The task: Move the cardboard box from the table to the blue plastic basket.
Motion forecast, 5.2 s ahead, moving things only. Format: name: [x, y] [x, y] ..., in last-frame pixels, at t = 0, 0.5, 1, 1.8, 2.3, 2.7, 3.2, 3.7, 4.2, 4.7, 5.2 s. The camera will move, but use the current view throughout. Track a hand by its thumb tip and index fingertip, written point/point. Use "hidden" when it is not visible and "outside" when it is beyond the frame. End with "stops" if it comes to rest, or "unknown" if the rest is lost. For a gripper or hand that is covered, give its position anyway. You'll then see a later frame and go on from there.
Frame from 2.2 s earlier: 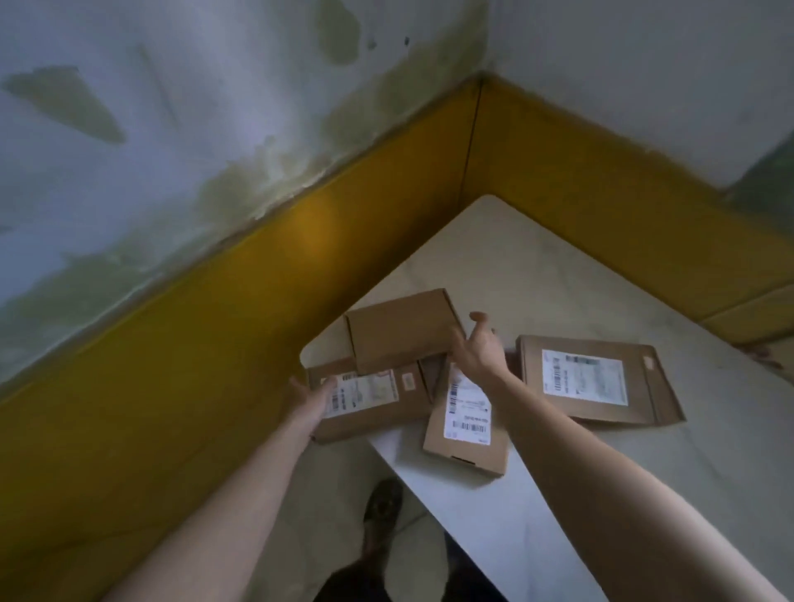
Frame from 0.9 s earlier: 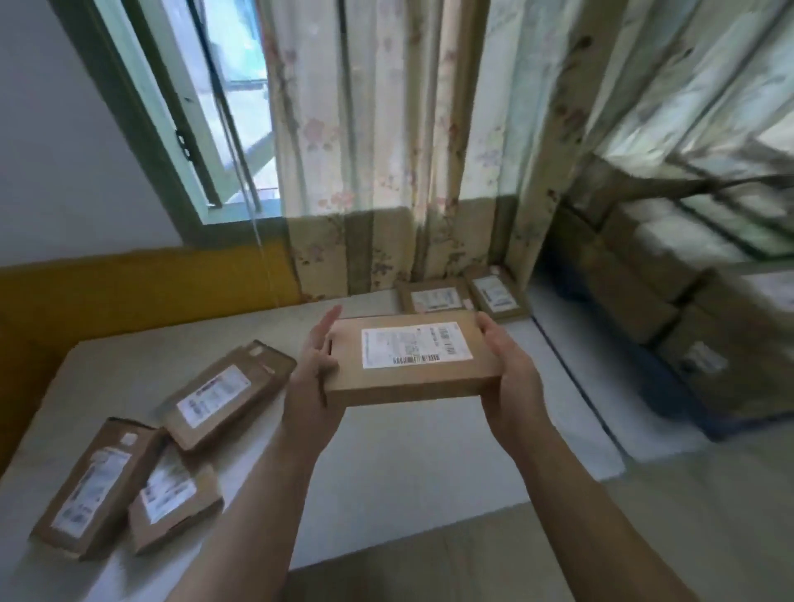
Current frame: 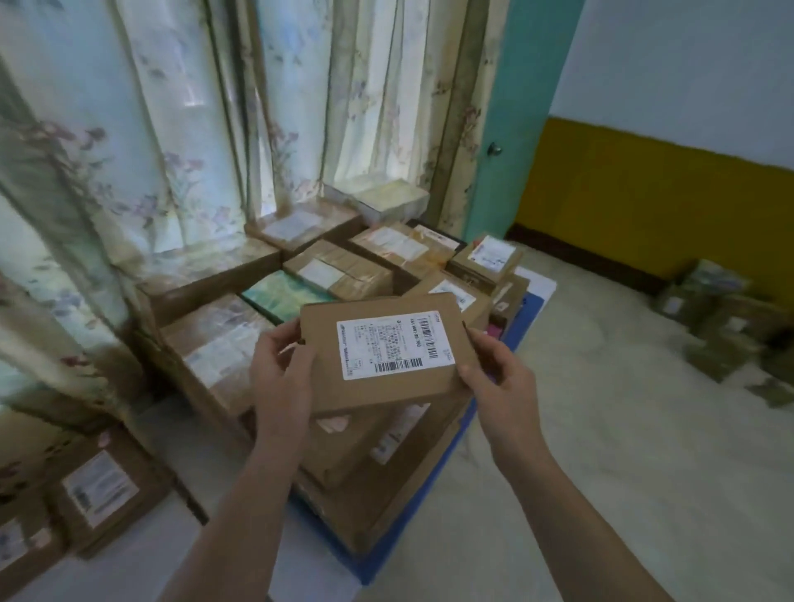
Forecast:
flat cardboard box with white label: [387, 351] [484, 248] [473, 209] [442, 228] stops
cardboard box with label and small corner sticker: [105, 487] [105, 487] [105, 487] [105, 487] [105, 487] [105, 487] [105, 487] [105, 487] [84, 491] [181, 437] [405, 309]
left hand: [306, 340]/[299, 320] [423, 246]/[417, 231] [448, 224]/[441, 224] [453, 239]/[435, 230] [384, 303]/[348, 303] outside outside [26, 586]/[3, 583] [30, 535]/[38, 536] [41, 449]/[50, 434] [337, 300]/[325, 290]
right hand: [462, 360]/[467, 325] [523, 257]/[525, 243] [474, 201]/[482, 188] [429, 220]/[423, 215] [421, 254]/[398, 232] [340, 430]/[297, 402] outside [103, 518]/[122, 490] [99, 482]/[115, 470] [252, 372]/[253, 362] [472, 294]/[482, 282]

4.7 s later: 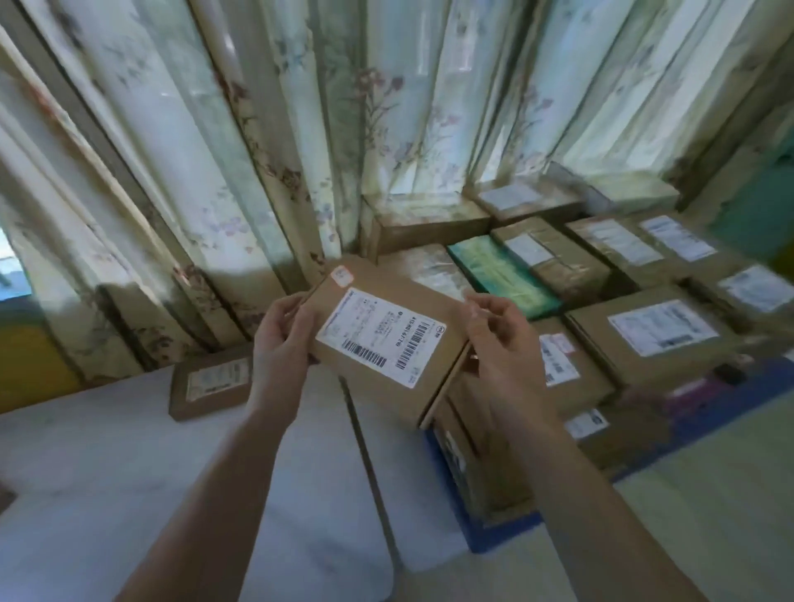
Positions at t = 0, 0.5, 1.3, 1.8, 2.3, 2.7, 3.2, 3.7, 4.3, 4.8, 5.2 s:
cardboard box with label and small corner sticker: [385, 338] [619, 303] [714, 219] [682, 220] [680, 229] [684, 225] stops
left hand: [305, 305]/[311, 297] [551, 269]/[541, 256] [675, 205]/[657, 185] [671, 242]/[658, 226] [669, 244]/[656, 224] [632, 239]/[595, 223] [392, 472]/[322, 462] outside outside outside outside
right hand: [466, 304]/[467, 297] [732, 312]/[751, 303] [765, 207]/[756, 201] [716, 212]/[710, 206] [694, 228]/[686, 217] [678, 221]/[671, 193] [519, 373]/[486, 323] [200, 545]/[178, 480] outside outside [11, 425]/[43, 412]

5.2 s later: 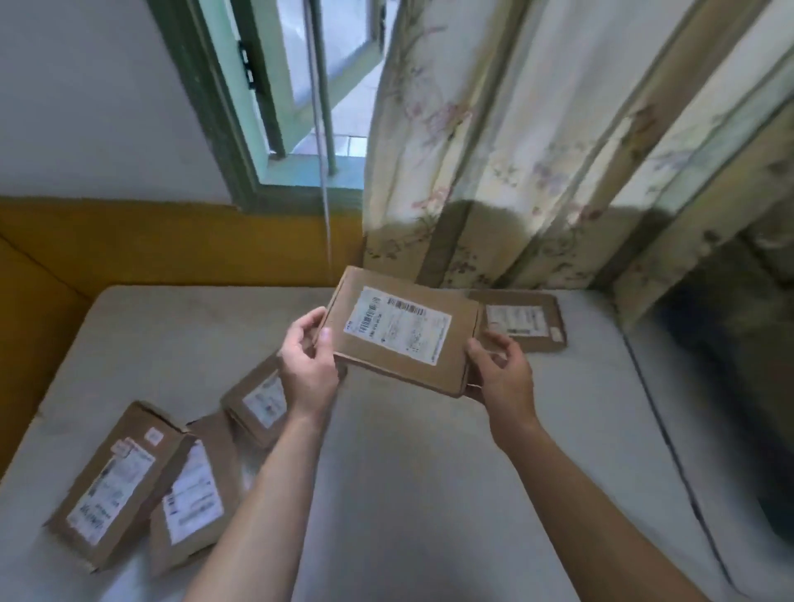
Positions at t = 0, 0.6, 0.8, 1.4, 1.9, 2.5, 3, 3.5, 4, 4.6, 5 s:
flat cardboard box with barcode label: [399, 330] outside outside outside outside outside outside stops
cardboard box with label and two red stickers: [519, 321] [519, 321] [519, 321] [519, 321] [519, 321] [519, 321] [519, 321] [519, 321] [519, 321] [516, 320] [618, 300]
left hand: [324, 332]/[324, 314] outside outside outside outside outside outside outside [567, 397]/[529, 366] [489, 325]/[459, 320] [562, 317]/[546, 303]
right hand: [470, 342]/[482, 334] outside outside outside outside outside outside outside [645, 385]/[638, 354] [557, 330]/[556, 323] [701, 315]/[702, 299]

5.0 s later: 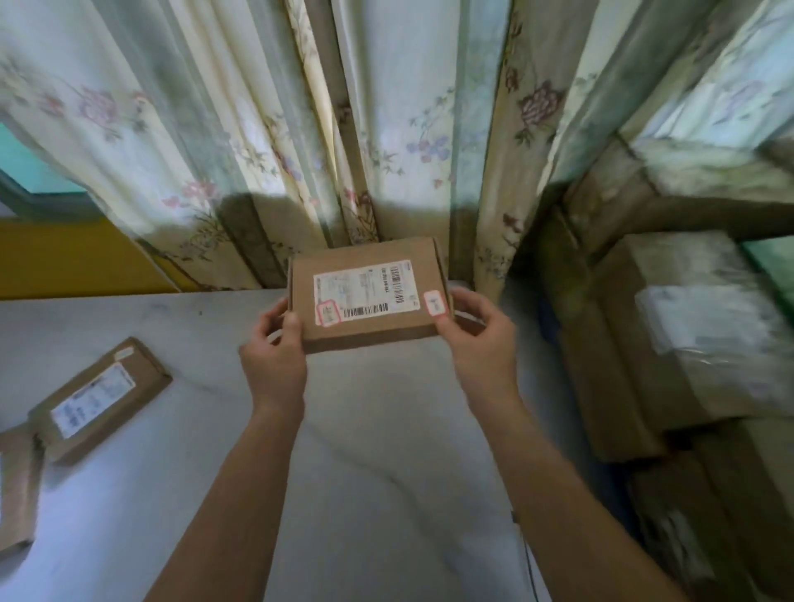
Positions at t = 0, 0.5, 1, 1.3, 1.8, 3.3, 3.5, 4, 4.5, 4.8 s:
cardboard box with label and two red stickers: [368, 294] [716, 284] outside outside outside hidden hidden hidden hidden hidden
left hand: [290, 315]/[286, 300] [601, 283]/[601, 251] outside outside outside outside outside outside outside outside
right hand: [437, 308]/[448, 290] outside outside outside outside [296, 577]/[281, 518] [179, 543]/[166, 494] outside outside outside

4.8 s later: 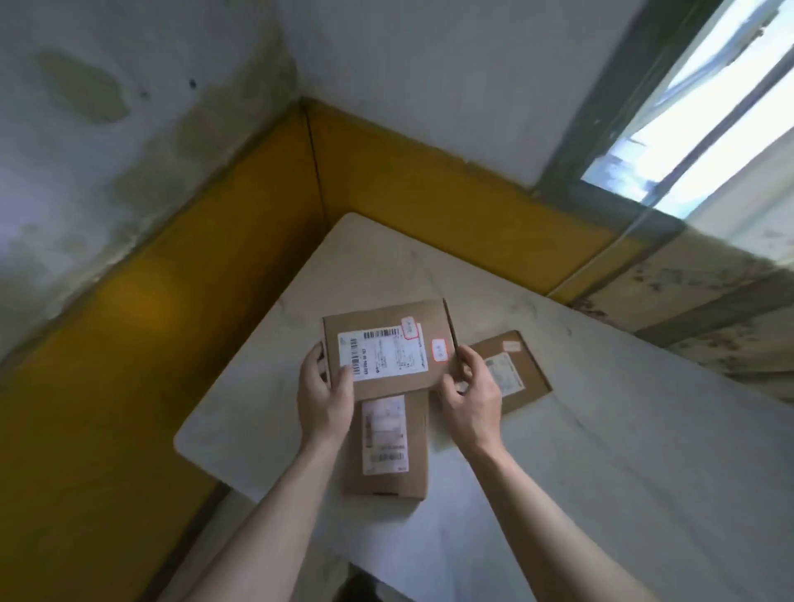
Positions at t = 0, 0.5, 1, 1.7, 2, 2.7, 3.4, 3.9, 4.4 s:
cardboard box with two adjacent red stickers: [390, 349] outside hidden hidden hidden hidden hidden hidden hidden
cardboard box with label and one red sticker: [506, 372] [506, 372] [506, 372] [506, 372] [506, 372] [506, 372] [506, 372] [506, 372] [528, 465]
left hand: [349, 365]/[333, 343] outside outside outside outside outside outside [530, 579]/[476, 534] [491, 488]/[488, 471]
right hand: [443, 376]/[456, 347] outside unknown

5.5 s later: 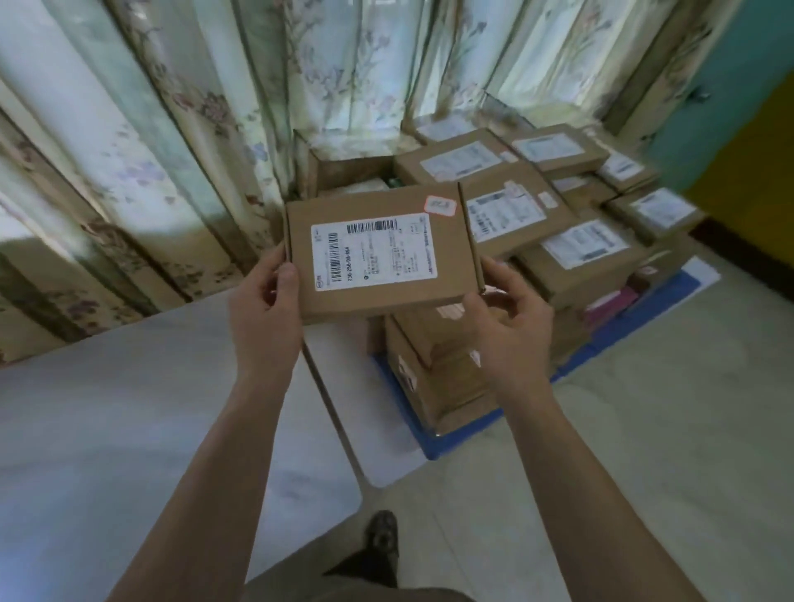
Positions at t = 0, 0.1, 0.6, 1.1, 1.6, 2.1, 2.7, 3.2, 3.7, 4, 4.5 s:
cardboard box with label and one red sticker: [381, 251] [428, 227] [618, 171] [629, 184] [616, 183] [619, 181] hidden hidden hidden hidden hidden
left hand: [284, 264]/[290, 236] [337, 234]/[340, 209] [561, 169]/[543, 160] [595, 190]/[568, 180] [573, 210]/[553, 191] [539, 208]/[508, 193] outside outside outside outside outside
right hand: [470, 289]/[480, 255] [511, 269]/[524, 234] [691, 193]/[697, 175] [675, 182]/[670, 174] [651, 185]/[658, 186] [625, 176]/[629, 167] [251, 424]/[219, 370] outside outside outside outside

